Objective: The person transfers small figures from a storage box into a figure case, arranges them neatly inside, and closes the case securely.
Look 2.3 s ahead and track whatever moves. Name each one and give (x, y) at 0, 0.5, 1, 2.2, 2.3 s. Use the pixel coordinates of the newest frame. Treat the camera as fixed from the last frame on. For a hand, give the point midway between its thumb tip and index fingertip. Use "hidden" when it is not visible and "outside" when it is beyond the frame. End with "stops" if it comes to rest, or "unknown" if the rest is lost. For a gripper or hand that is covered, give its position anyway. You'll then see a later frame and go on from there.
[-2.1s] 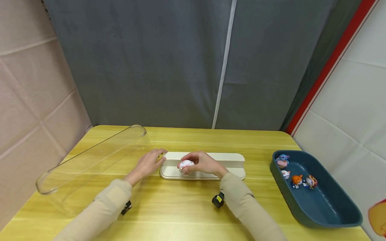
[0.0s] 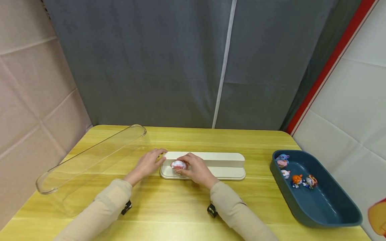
right hand: (176, 167) (176, 166) (183, 165) (223, 162) unknown

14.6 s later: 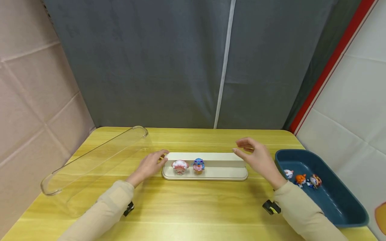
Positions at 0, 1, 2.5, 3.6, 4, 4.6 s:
right hand: (235, 148) (282, 139) (294, 164) (289, 174) (289, 175) (291, 172)

